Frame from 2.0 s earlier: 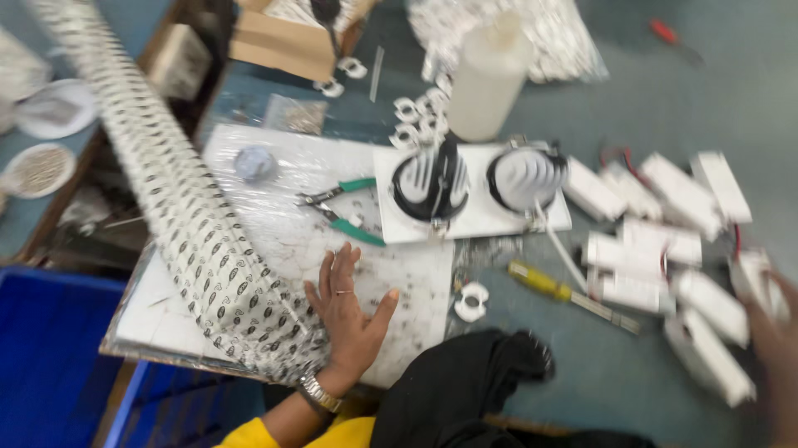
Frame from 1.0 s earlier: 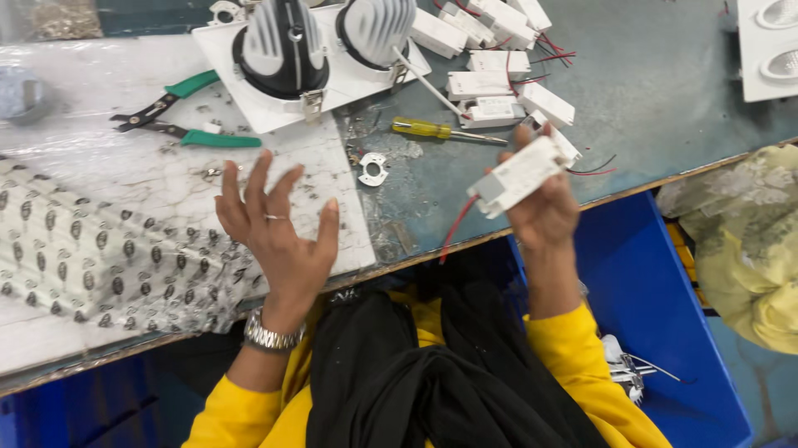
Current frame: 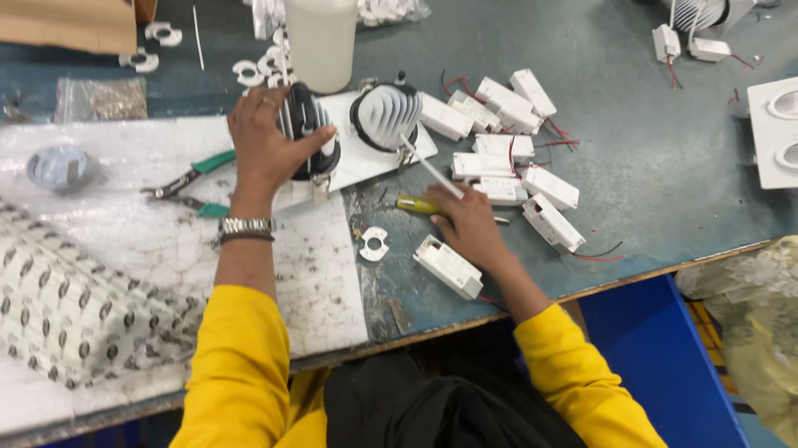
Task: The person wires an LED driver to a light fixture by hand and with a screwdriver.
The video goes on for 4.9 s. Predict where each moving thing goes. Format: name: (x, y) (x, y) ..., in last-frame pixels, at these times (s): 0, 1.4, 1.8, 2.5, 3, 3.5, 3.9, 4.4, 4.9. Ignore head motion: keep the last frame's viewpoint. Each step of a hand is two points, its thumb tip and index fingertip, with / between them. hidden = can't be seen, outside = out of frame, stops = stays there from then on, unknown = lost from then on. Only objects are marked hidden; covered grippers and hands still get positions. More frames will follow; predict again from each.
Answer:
white twin-spotlight fixture: (343, 137) (304, 250) (320, 244) (325, 238) (329, 232) (336, 233) (334, 231) (338, 231) (341, 263)
left hand: (331, 133)/(288, 89) (276, 290)/(229, 265) (305, 284)/(261, 264) (332, 291)/(308, 262) (339, 294)/(317, 258) (337, 304)/(343, 266) (344, 299)/(341, 272) (349, 297)/(340, 279) (341, 328)/(344, 294)
right hand: (435, 220)/(426, 194) (476, 171)/(478, 152) (372, 258)/(401, 159) (360, 208)/(370, 142) (361, 203)/(369, 143) (361, 207)/(372, 149) (361, 208)/(374, 153) (361, 206)/(378, 150) (378, 229)/(386, 182)

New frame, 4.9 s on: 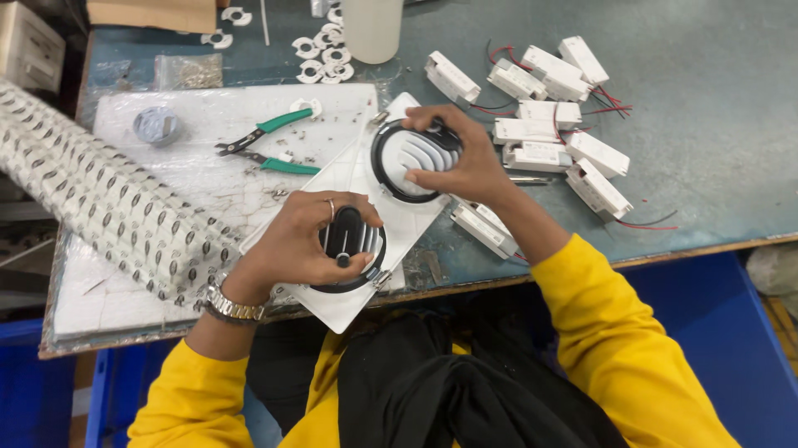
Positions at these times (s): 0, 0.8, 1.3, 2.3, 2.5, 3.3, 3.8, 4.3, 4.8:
white twin-spotlight fixture: (372, 205) (337, 203) (324, 197) stops
left hand: (367, 258)/(371, 227) (324, 236)/(325, 210) (404, 244)/(405, 217) (440, 246)/(438, 240) (441, 244)/(441, 238) (435, 235)/(435, 232) (430, 237)/(430, 232) (418, 223)/(421, 225) (423, 227)/(422, 229)
right hand: (408, 176)/(420, 130) (467, 173)/(463, 157) (507, 211)/(502, 197) (449, 248)/(446, 209) (455, 246)/(449, 211) (486, 234)/(500, 208) (440, 234)/(458, 202) (426, 226)/(453, 205) (443, 223)/(446, 219)

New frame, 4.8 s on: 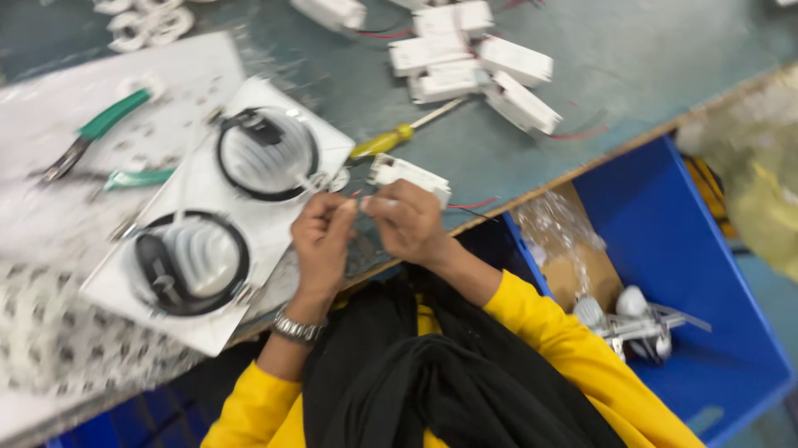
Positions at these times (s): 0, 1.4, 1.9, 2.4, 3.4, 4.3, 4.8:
white LED driver with wires: (410, 180) (410, 180) (410, 180) (410, 180) (392, 196) (391, 226) (391, 226)
yellow-handled screwdriver: (404, 132) (404, 132) (404, 132) (404, 132) (404, 132) (404, 132) (376, 137)
left hand: (350, 205)/(349, 207) (378, 238)/(373, 233) (367, 229)/(362, 231) (368, 238)/(363, 235) (324, 248)/(322, 247) (327, 247)/(321, 247) (326, 246)/(324, 241)
right hand: (371, 202)/(372, 203) (397, 230)/(397, 211) (398, 227)/(404, 211) (382, 231)/(374, 215) (402, 222)/(382, 174) (395, 237)/(369, 195) (387, 144)/(360, 128)

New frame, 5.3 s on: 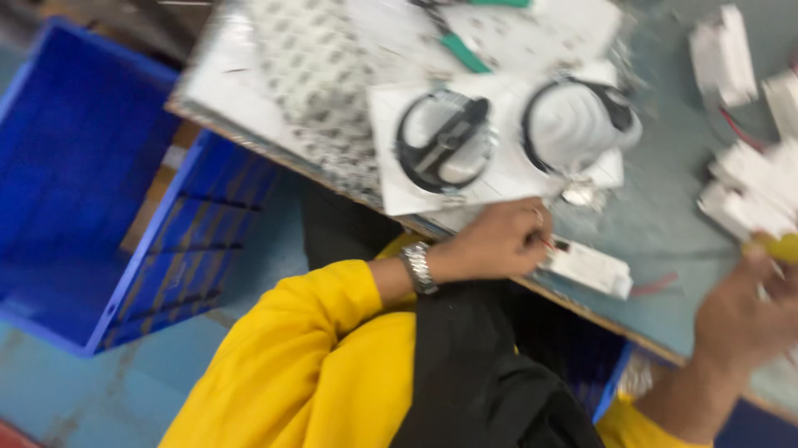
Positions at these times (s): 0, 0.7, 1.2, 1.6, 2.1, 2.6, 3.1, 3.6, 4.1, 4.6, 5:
yellow-handled screwdriver: (767, 246) hidden hidden (768, 261) outside outside outside (790, 274) (792, 276) (727, 242) (731, 272)
left hand: (539, 246)/(540, 241) (564, 261)/(559, 255) (560, 254)/(558, 248) (552, 248)/(563, 243) (552, 248)/(555, 241) (554, 243)/(553, 233) (557, 241)/(552, 233) (561, 241)/(555, 235) (558, 243)/(553, 235) (554, 245)/(550, 237) (553, 244)/(547, 238)

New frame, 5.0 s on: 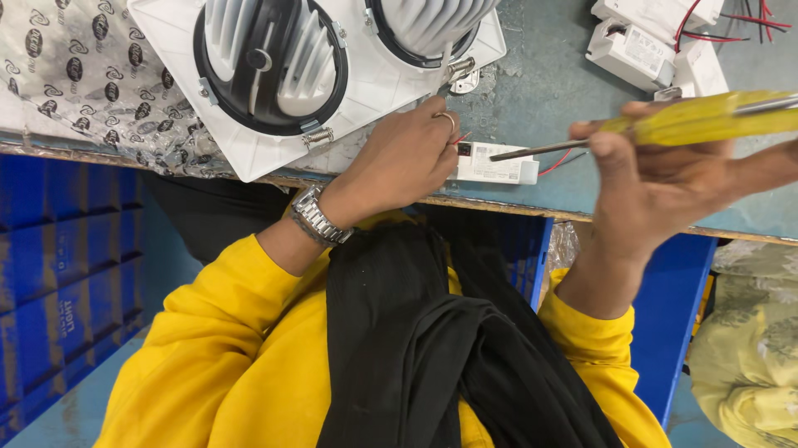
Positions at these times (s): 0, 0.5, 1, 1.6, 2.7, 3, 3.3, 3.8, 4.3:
yellow-handled screwdriver: (636, 129) (588, 130) (561, 144) (569, 142) (558, 141) (560, 143) (559, 145) (564, 152) (565, 150)
left hand: (450, 149)/(443, 143) (449, 149)/(443, 142) (451, 149)/(447, 141) (452, 151)/(452, 143) (469, 159)/(460, 151) (433, 151)/(424, 143) (461, 157)/(451, 147) (479, 156)/(475, 144) (475, 157)/(471, 145)
right hand: (601, 130)/(787, 132) (548, 130)/(727, 142) (530, 145)/(683, 154) (534, 143)/(684, 153) (573, 100)/(612, 59) (574, 98)/(621, 60) (576, 101)/(621, 63) (583, 110)/(623, 71) (581, 112)/(624, 75)

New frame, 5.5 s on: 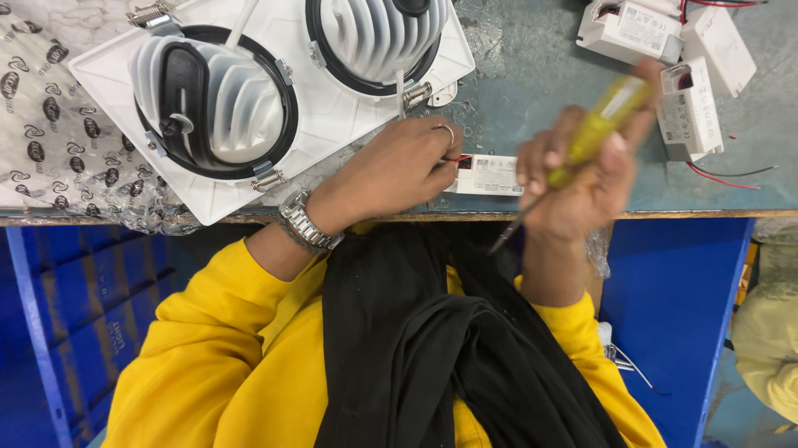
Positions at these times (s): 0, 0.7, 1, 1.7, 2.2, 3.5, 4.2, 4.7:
yellow-handled screwdriver: (571, 162) (603, 213) (570, 184) (560, 181) (607, 164) (539, 155) (538, 182) (537, 181)
left hand: (450, 163)/(444, 157) (446, 165)/(442, 158) (445, 165)/(441, 157) (450, 163)/(447, 156) (447, 166)/(447, 159) (446, 172)/(451, 162) (442, 178)/(455, 171) (445, 185)/(451, 176)
right hand: (611, 135)/(653, 63) (580, 208)/(732, 227) (555, 186)/(694, 213) (546, 174)/(653, 190) (625, 163)/(767, 165) (564, 114)/(592, 66) (545, 157)/(571, 111) (532, 148)/(554, 108)

